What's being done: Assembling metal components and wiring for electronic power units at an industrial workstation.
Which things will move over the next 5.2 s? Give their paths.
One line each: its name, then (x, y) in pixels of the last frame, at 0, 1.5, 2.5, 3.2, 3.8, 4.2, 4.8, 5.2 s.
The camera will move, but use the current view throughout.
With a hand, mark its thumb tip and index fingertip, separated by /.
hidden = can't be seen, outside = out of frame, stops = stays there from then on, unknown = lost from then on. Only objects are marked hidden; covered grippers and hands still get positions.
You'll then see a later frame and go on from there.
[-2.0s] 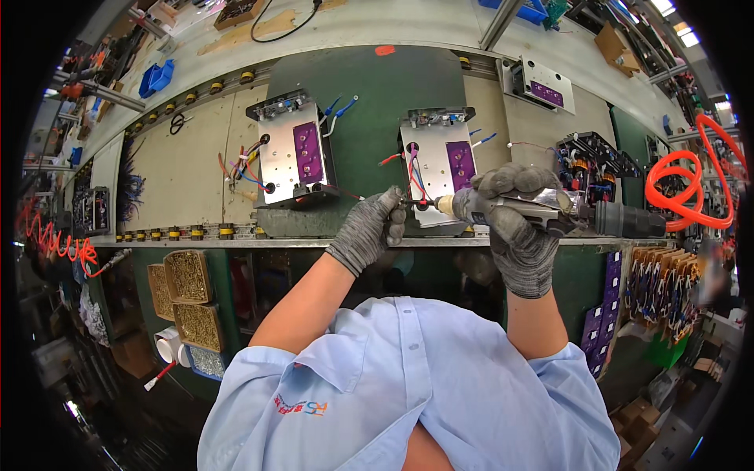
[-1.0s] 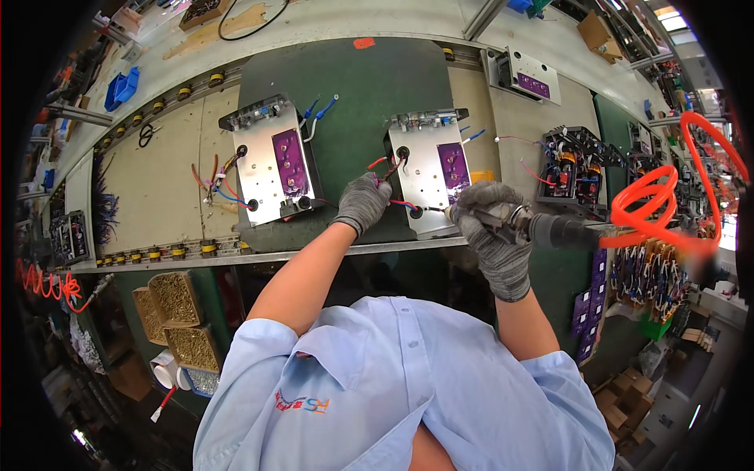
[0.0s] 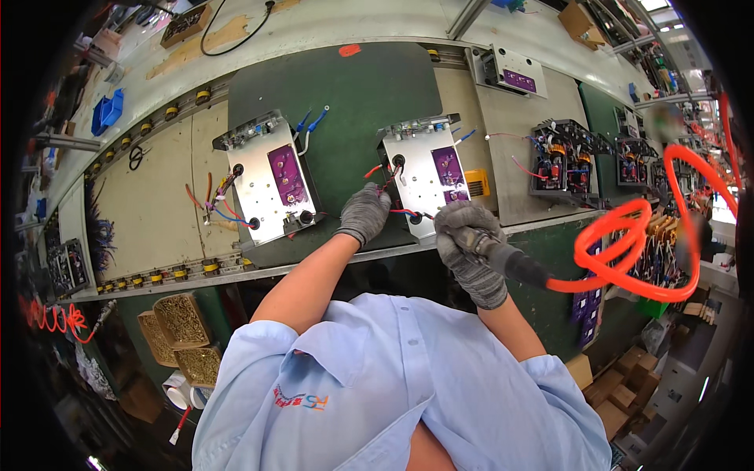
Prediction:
pneumatic screwdriver: (485, 247) hidden (511, 262) hidden hidden hidden hidden (513, 241)
purple circuit board: hidden hidden (544, 303) (286, 255) (267, 176) (249, 188) stops
purple circuit board: hidden hidden (560, 319) (350, 252) (442, 197) (441, 167) (394, 188) (394, 188)
left hand: (383, 194)/(374, 196) (230, 383)/(232, 378) (478, 322)/(467, 305) (305, 285)/(292, 249) (268, 222)/(270, 188) (237, 218)/(231, 204) (204, 312)/(198, 305) (186, 318)/(186, 318)
right hand: (438, 235)/(445, 224) (494, 239)/(491, 234) (550, 336)/(549, 330) (349, 274)/(364, 234) (430, 217)/(451, 195) (438, 182)/(471, 143) (451, 239)/(459, 229) (495, 251)/(508, 244)

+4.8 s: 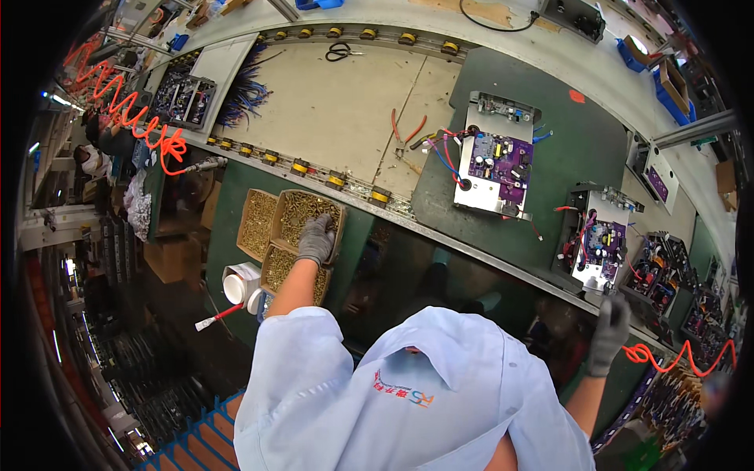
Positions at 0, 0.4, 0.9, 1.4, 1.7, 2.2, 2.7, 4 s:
pneumatic screwdriver: hidden (602, 335) (624, 349) (646, 306) (624, 254) (626, 240) (648, 229) (631, 203)
handful of brass screws: hidden hidden (301, 231) (284, 255) hidden hidden hidden (483, 184)
left hand: (330, 231)/(327, 221) (306, 224)/(307, 224) (294, 216)/(302, 216) (282, 238)/(286, 243) (318, 284)/(307, 280) (299, 279)/(301, 275) (339, 237)/(358, 233) (491, 155)/(497, 173)
right hand: (601, 305)/(607, 301) (589, 334)/(600, 334) (611, 344)/(616, 342) (639, 311)/(646, 282) (591, 260)/(596, 227) (595, 253)/(599, 218) (662, 237)/(653, 198) (638, 179)/(644, 152)

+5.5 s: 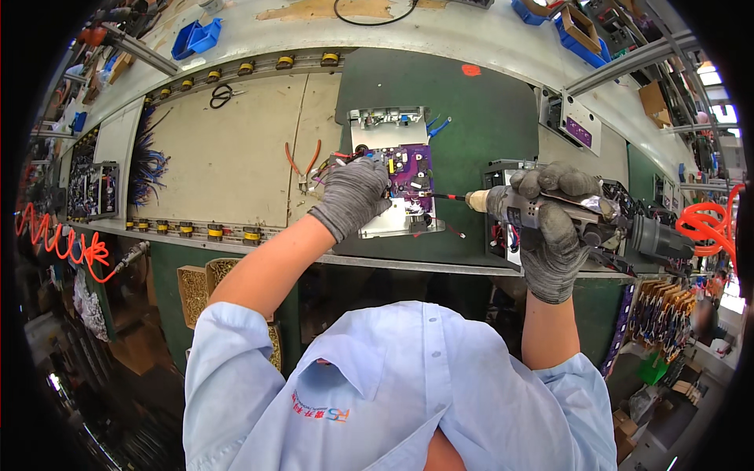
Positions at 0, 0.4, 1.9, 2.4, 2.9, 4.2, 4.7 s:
pneumatic screwdriver: (565, 217) (544, 211) (519, 187) (494, 208) (531, 210) (456, 166) (434, 160)
handful of brass screws: hidden hidden (355, 202) (374, 205) hidden hidden hidden
left hand: (388, 202)/(375, 176) (383, 205)/(376, 180) (351, 167)/(379, 185) (348, 162)/(386, 181) (374, 186)/(386, 198) (371, 189)/(364, 191) (373, 187)/(380, 188)
right hand: (549, 219)/(567, 177) (510, 205)/(524, 173) (441, 186)/(454, 155) (436, 210)/(446, 172) (493, 209)/(510, 165) (397, 178)/(401, 155) (387, 176)/(391, 157)

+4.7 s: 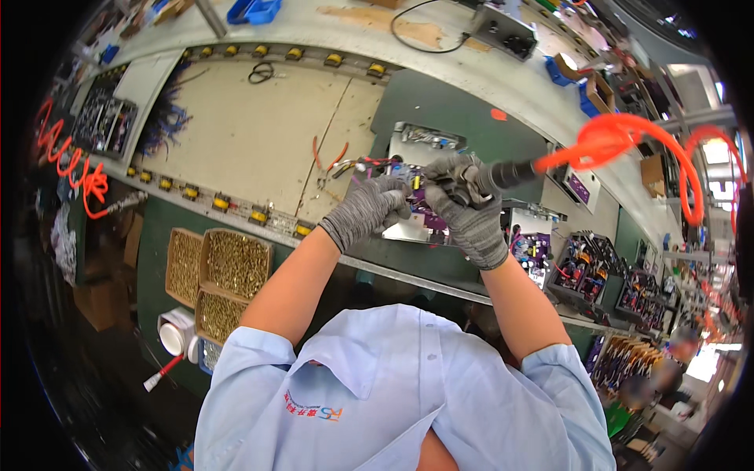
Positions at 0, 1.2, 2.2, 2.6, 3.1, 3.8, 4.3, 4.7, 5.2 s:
pneumatic screwdriver: (477, 180) (563, 191) (533, 177) (499, 171) (505, 147) (504, 145) (502, 141) (507, 133) (535, 162)
left hand: (404, 194)/(408, 197) (422, 175)/(428, 187) (427, 162)/(415, 166) (434, 164)/(420, 163) (420, 171)/(421, 171) (410, 194)/(413, 205) (398, 190)/(400, 195) (396, 202)/(397, 195) (403, 192)/(402, 206)
right hand: (434, 184)/(442, 169) (545, 187)/(564, 161) (471, 171)/(479, 156) (442, 182)/(440, 168) (455, 158)/(460, 137) (454, 157)/(457, 141) (455, 149)/(461, 133) (467, 140)/(477, 123) (474, 154)/(475, 133)

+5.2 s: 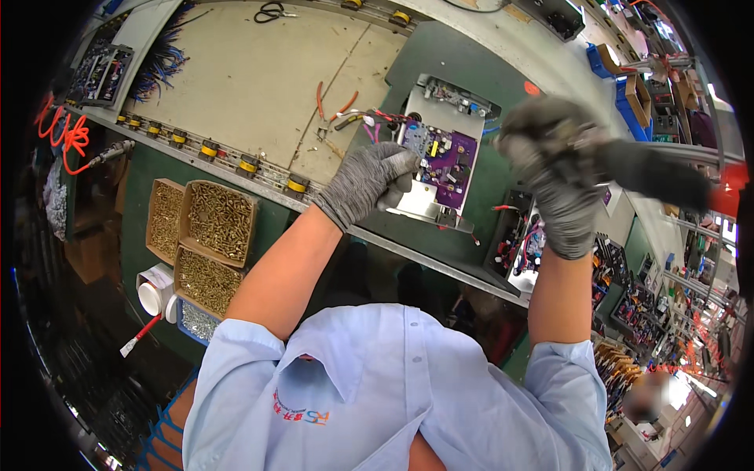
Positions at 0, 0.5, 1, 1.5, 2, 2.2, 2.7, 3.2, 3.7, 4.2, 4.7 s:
pneumatic screwdriver: (595, 159) (607, 196) (608, 222) (603, 205) (575, 174) (567, 162) (562, 170) (552, 165) (600, 265) (499, 272) (580, 232)
metal power unit chassis: (443, 153) (443, 153) (443, 153) (443, 153) (443, 153) (443, 153) (443, 153) (443, 153) (402, 140) (365, 137) (437, 151)
purple circuit board: (442, 158) (442, 158) (442, 158) (442, 158) (442, 158) (442, 158) (442, 158) (442, 158) (386, 140) (325, 130) (428, 154)
left hand: (417, 157)/(413, 173) (411, 146)/(419, 163) (429, 151)/(430, 171) (444, 149)/(443, 171) (472, 236)/(455, 217) (471, 238)/(457, 213) (465, 237)/(457, 215) (467, 233)/(449, 205) (366, 211)/(372, 180) (300, 197)/(309, 171) (427, 217)/(425, 204)
right hand: (520, 128)/(525, 103) (608, 190)/(640, 160) (611, 222)/(644, 190) (596, 191)/(616, 171) (511, 155)/(532, 132) (493, 155)/(511, 129) (494, 155)/(511, 133) (486, 155)/(501, 133) (554, 228)/(578, 210) (460, 255)/(470, 246) (536, 254)/(547, 235)

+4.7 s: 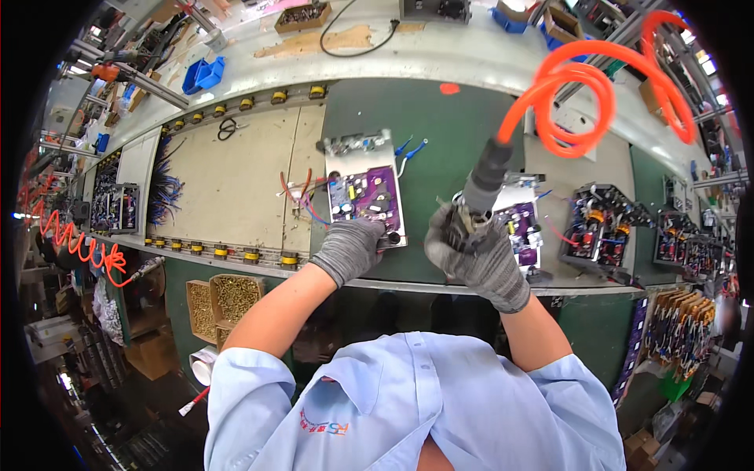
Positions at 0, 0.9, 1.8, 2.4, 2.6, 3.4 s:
pneumatic screwdriver: (477, 200) (413, 89) (427, 158) (408, 174) (401, 181) (398, 161)
purple circuit board: (364, 198) (386, 208) stops
left hand: (378, 249)/(373, 240) (348, 122)/(360, 101) (379, 176)/(381, 178) stops
right hand: (433, 244)/(438, 221) (377, 131)/(387, 100) (382, 155)/(395, 133) (363, 175)/(374, 152) (356, 186)/(364, 168) (358, 169)/(372, 138)

